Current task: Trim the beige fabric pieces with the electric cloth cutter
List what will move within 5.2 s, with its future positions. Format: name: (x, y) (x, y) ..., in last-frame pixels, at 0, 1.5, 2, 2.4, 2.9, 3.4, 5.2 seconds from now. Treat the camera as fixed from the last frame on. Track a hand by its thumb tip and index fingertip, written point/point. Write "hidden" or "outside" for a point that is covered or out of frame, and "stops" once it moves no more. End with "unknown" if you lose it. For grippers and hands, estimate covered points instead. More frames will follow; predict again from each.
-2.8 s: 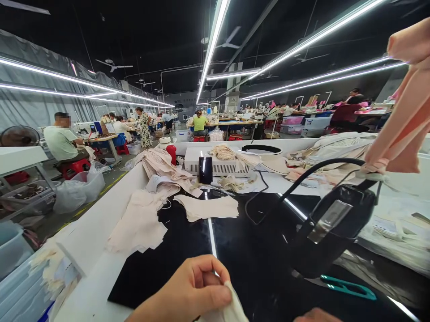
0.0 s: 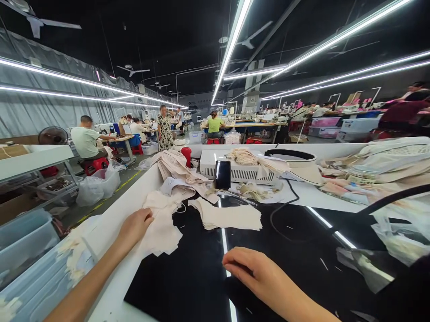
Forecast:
beige fabric piece: (158, 225) (203, 283) (216, 306) (204, 311) (196, 304) (220, 280) (204, 278)
left hand: (151, 218)/(150, 223) (201, 253)/(200, 265) (227, 281)/(217, 296) (217, 269)/(202, 287) (207, 259)/(202, 277) outside/(233, 300) outside/(247, 308)
right hand: (224, 260)/(225, 271) (210, 266)/(204, 269) (240, 290)/(222, 250) outside outside (247, 264)/(225, 255) outside

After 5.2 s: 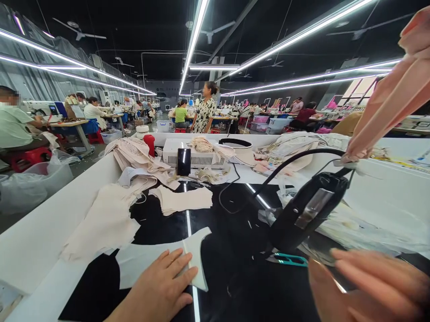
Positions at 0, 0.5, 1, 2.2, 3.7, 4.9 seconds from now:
beige fabric piece: (161, 258) (168, 252) (171, 252) (163, 257) stops
black electric cloth cutter: (309, 210) (293, 212) (280, 213) (259, 232) (262, 234) (259, 231)
left hand: (186, 295)/(196, 271) (198, 296)/(198, 269) (200, 298)/(203, 271) (204, 281)/(205, 290) (198, 290)/(203, 281) (197, 287)/(202, 280)

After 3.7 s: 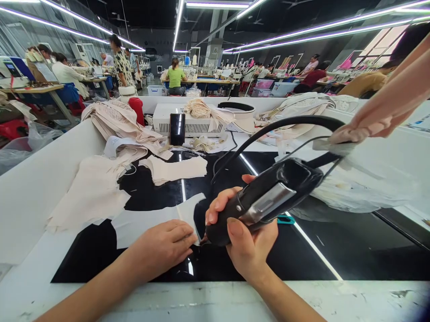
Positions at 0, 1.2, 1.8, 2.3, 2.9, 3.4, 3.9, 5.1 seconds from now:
beige fabric piece: (159, 223) (157, 222) (158, 222) (158, 220) (154, 238) (149, 240) stops
black electric cloth cutter: (262, 199) (259, 197) (256, 196) (251, 197) (282, 182) (274, 181) (272, 179) (276, 188)
left hand: (192, 247)/(196, 239) (190, 246)/(195, 239) (190, 245)/(196, 239) (190, 246)/(197, 238) (197, 258)/(202, 259) (206, 238)/(214, 231) (205, 239)/(211, 231) (189, 236)/(202, 236)
right hand: (230, 215)/(243, 189) (226, 210)/(242, 186) (225, 208)/(240, 188) (221, 207)/(238, 182) (252, 185)/(272, 182) (239, 186)/(257, 177) (238, 185)/(255, 175) (237, 195)/(262, 180)

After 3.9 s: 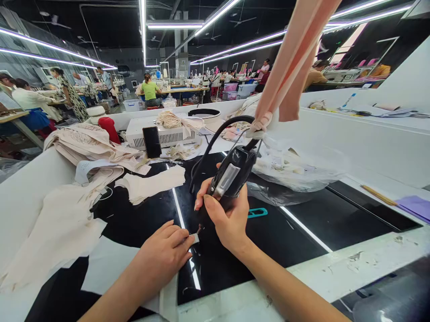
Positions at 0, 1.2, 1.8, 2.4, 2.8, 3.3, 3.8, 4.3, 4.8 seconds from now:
black electric cloth cutter: (228, 181) (231, 188) (231, 188) (215, 185) (210, 185) (221, 181) (218, 194) (226, 192) (232, 202)
left hand: (190, 250)/(196, 240) (173, 251)/(186, 248) (169, 250)/(182, 244) (173, 250)/(184, 243) (172, 249)/(184, 243) (172, 249)/(184, 244) (173, 250)/(185, 241) (171, 249)/(184, 245) (153, 279)/(180, 263)
right hand: (201, 192)/(215, 179) (202, 202)/(219, 183) (203, 202)/(219, 184) (191, 193)/(205, 185) (187, 194)/(202, 185) (197, 191)/(211, 186) (191, 204)/(206, 187) (199, 201)/(215, 189) (198, 214)/(218, 193)

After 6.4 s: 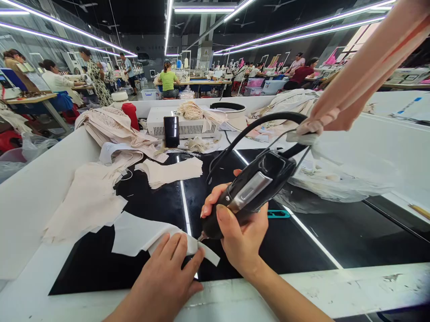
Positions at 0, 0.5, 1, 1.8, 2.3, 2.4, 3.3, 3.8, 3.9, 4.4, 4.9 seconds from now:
beige fabric piece: (158, 236) (158, 236) (159, 235) (160, 232) (173, 246) (173, 245) (168, 237) stops
black electric cloth cutter: (250, 191) (234, 187) (226, 182) (220, 175) (271, 197) (278, 199) (274, 203) (276, 206) (277, 205) (256, 191) (251, 185)
left hand: (203, 283)/(202, 249) (200, 288)/(201, 250) (199, 288)/(201, 252) (178, 256)/(188, 241) (174, 256)/(177, 255) (172, 252)/(173, 259) (191, 256)/(205, 251) (187, 258)/(202, 251) (185, 259)/(201, 252) (180, 257)/(201, 252) (179, 256)/(201, 252)
right hand: (212, 200)/(236, 183) (203, 194)/(224, 176) (197, 190)/(215, 181) (192, 187)/(209, 178) (236, 213)/(248, 195) (239, 212)/(253, 196) (236, 215)/(253, 185) (236, 219)/(252, 192) (234, 222)/(250, 192) (222, 205)/(237, 184) (216, 199)/(229, 189)

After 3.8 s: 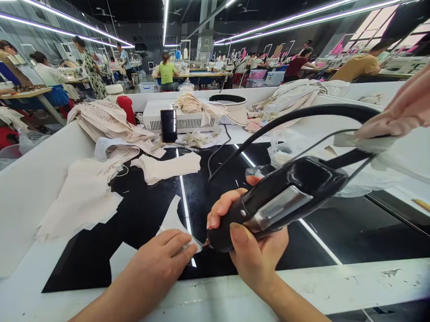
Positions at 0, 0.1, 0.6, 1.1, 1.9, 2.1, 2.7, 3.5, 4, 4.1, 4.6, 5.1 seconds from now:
beige fabric piece: (163, 234) (162, 234) (162, 234) (162, 233) (166, 244) (167, 245) (167, 252) (174, 271) (170, 276) stops
black electric cloth cutter: (275, 204) (277, 203) (254, 188) (248, 181) (240, 190) (241, 190) (228, 181) (232, 186) (234, 187) (234, 187) (225, 181) (214, 175)
left hand: (183, 254)/(198, 247) (181, 255)/(197, 248) (177, 253)/(197, 248) (175, 252)/(197, 248) (178, 259)/(187, 246) (176, 256)/(187, 244) (176, 256)/(187, 243) (168, 235)/(186, 233) (154, 234)/(181, 236) (153, 235)/(179, 239) (155, 238)/(183, 237) (157, 237)/(182, 237)
right hand: (232, 218)/(250, 188) (229, 221)/(248, 189) (217, 203)/(234, 180) (211, 196)/(226, 185) (204, 205)/(218, 191) (205, 208)/(220, 190) (197, 193)/(210, 182) (197, 199)/(214, 183) (199, 202)/(215, 186) (199, 202)/(215, 187) (192, 193)/(209, 180) (186, 184)/(199, 174)

